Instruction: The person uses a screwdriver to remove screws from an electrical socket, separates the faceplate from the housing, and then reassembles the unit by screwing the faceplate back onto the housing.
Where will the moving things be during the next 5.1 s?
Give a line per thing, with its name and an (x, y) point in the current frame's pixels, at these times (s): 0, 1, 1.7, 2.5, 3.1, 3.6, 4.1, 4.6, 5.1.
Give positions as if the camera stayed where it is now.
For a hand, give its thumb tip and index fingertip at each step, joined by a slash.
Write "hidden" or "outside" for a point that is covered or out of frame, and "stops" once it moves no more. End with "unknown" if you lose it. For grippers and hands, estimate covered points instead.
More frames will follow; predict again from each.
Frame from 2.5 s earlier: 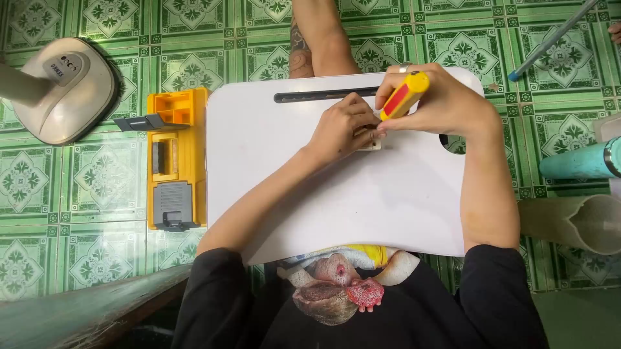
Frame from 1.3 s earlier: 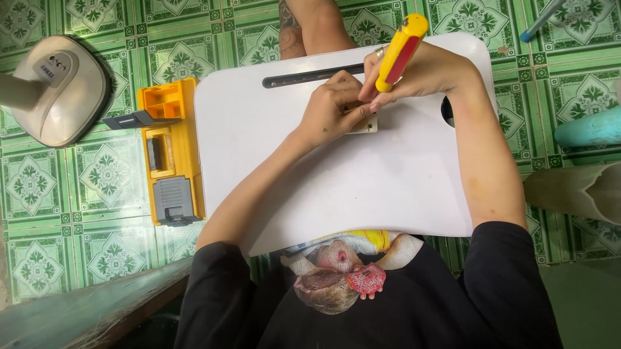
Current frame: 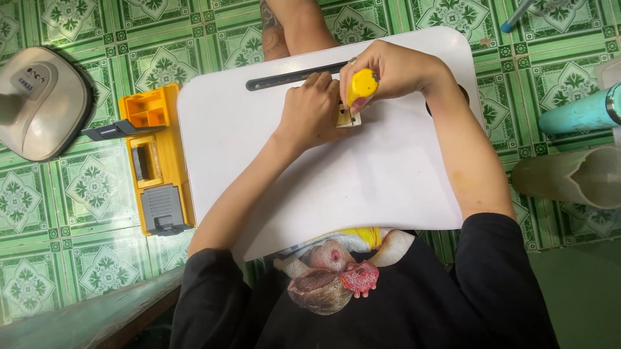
yellow and red screwdriver: (360, 90) (347, 66) (389, 39) (380, 56) (363, 71) (346, 91) (340, 88) (348, 110) (405, 34)
cream electrical socket: (344, 115) (346, 115) (347, 114) (343, 122) (342, 125) (342, 127) (341, 128) (343, 131) (325, 129)
left hand: (361, 130)/(331, 99) (355, 129)/(335, 97) (356, 132)/(335, 99) (348, 133)/(330, 108) (340, 140)/(343, 103) (342, 140)/(343, 109) (340, 142)/(338, 112) (340, 139)/(344, 102) (323, 180)/(357, 145)
right hand: (349, 115)/(349, 109) (351, 109)/(344, 98) (363, 90)/(342, 82) (359, 110)/(354, 98) (356, 115)/(344, 105) (351, 123)/(344, 113) (346, 126)/(342, 117) (348, 131)/(342, 121) (390, 52)/(386, 53)

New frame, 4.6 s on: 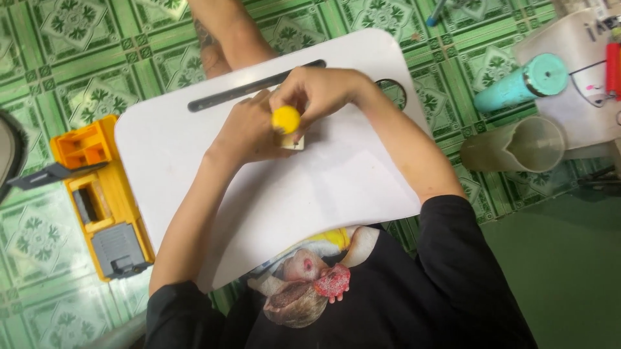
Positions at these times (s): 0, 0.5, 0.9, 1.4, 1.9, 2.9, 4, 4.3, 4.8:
yellow and red screwdriver: (286, 121) (325, 42) (307, 42) (275, 85) (296, 121) (286, 90) (287, 96) (278, 105) (280, 98)
cream electrical socket: (290, 141) (271, 141) (267, 147) (271, 147) (264, 141) (263, 146) (264, 145) (265, 145) (261, 141)
left hand: (288, 148)/(286, 112) (278, 192)/(305, 152) (298, 168)/(246, 119) (282, 172)/(259, 123) (273, 163)/(258, 120) (277, 166)/(260, 123) (279, 164)/(263, 122) (274, 163)/(261, 122) (276, 161)/(258, 119)
right hand: (291, 142)/(283, 133) (315, 61)/(311, 62) (285, 59)/(291, 63) (269, 127)/(275, 127) (281, 142)/(274, 134) (281, 128)/(267, 123) (280, 131)/(264, 114) (279, 142)/(263, 129) (280, 123)/(265, 108)

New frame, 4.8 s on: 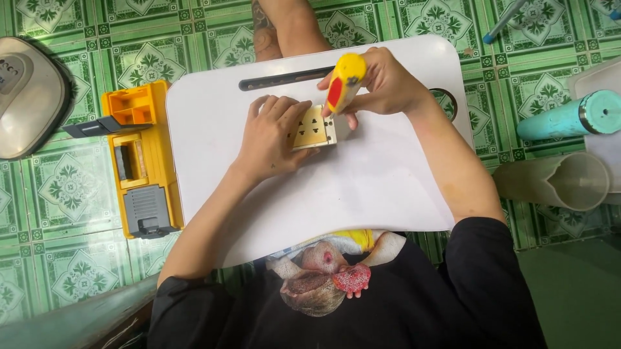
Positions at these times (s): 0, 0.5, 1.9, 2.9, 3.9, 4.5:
yellow and red screwdriver: (342, 87) (349, 63) (367, 155) (364, 121) (378, 106) (393, 112)
cream electrical socket: (308, 128) (308, 127) (330, 147) (331, 150) (330, 147) (329, 144)
left hand: (317, 150)/(309, 106) (314, 150)/(309, 105) (334, 169)/(336, 127) (336, 170)/(334, 129) (337, 168)/(335, 126) (335, 166)/(334, 123)
right hand: (336, 112)/(324, 95) (350, 96)/(351, 86) (350, 166)/(348, 154) (346, 151)/(344, 143) (355, 140)/(346, 129) (360, 139)/(354, 118)

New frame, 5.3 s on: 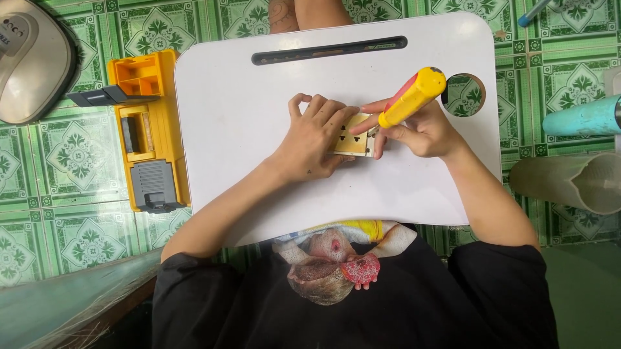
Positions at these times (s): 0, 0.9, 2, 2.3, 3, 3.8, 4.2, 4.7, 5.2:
yellow and red screwdriver: (407, 102) (404, 103) (399, 87) (419, 90) (479, 43) (415, 70) (355, 78) (329, 97) (334, 96)
left hand: (353, 156)/(354, 112) (350, 156)/(352, 112) (347, 153)/(353, 108) (345, 154)/(356, 109) (355, 151)/(350, 96) (354, 152)/(331, 65) (354, 145)/(316, 60) stops
right hand: (381, 129)/(363, 115) (379, 132)/(369, 109) (375, 123)/(369, 97) (379, 127)/(379, 96) (437, 70)/(440, 62) (366, 105)/(370, 92) (331, 106)/(333, 90) (322, 119)/(335, 111) (326, 123)/(333, 104)

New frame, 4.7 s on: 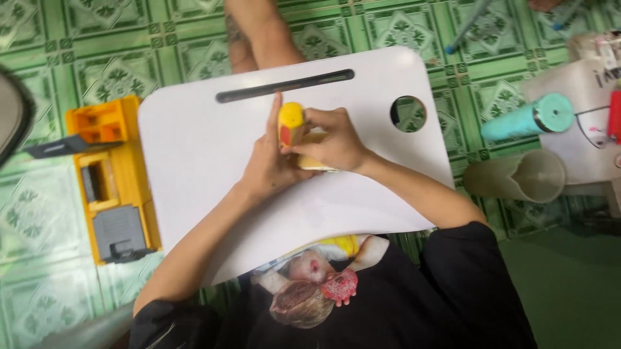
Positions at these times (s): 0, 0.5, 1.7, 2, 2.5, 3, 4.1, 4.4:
yellow and red screwdriver: (289, 127) (293, 126) (346, 114) (333, 132) (333, 139) (351, 124) (355, 126) (347, 151)
cream electrical socket: (311, 155) (313, 158) (305, 142) (303, 144) (305, 146) (314, 137) (334, 163) (328, 169)
left hand: (319, 176)/(274, 96) (314, 171)/(273, 100) (308, 162)/(294, 101) (307, 165)/(296, 105) (306, 165)/(299, 117) (296, 168)/(290, 108) (321, 185)/(316, 128) (318, 185)/(314, 130)
right hand: (285, 148)/(296, 139) (289, 151)/(294, 133) (325, 156)/(338, 119) (325, 162)/(340, 134) (333, 161)/(342, 136) (346, 152)/(351, 123) (334, 153)/(329, 137) (315, 166)/(309, 152)

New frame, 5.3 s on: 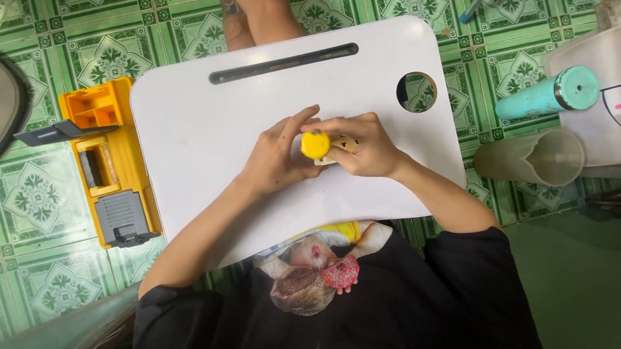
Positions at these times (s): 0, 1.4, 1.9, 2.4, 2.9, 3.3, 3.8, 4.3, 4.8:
yellow and red screwdriver: (316, 145) (360, 218) (363, 224) (370, 219) (421, 152) (390, 147) (376, 52) (404, 23) (359, 95)
cream electrical socket: (340, 148) (342, 135) (341, 137) (326, 121) (315, 112) (313, 111) (312, 112) (314, 114) (328, 136)
left hand: (320, 165)/(315, 107) (325, 161)/(319, 120) (322, 161)/(316, 121) (310, 152)/(297, 105) (301, 141)/(286, 97) (302, 139)/(285, 97) (300, 139)/(283, 98) (303, 141)/(286, 100) (318, 160)/(304, 112)
right hand: (319, 150)/(312, 135) (307, 182)/(300, 186) (312, 173)/(297, 161) (325, 170)/(315, 178) (372, 81)/(371, 78) (388, 83)/(360, 71) (366, 96)/(358, 53) (373, 65)/(365, 80) (315, 126)/(314, 124)

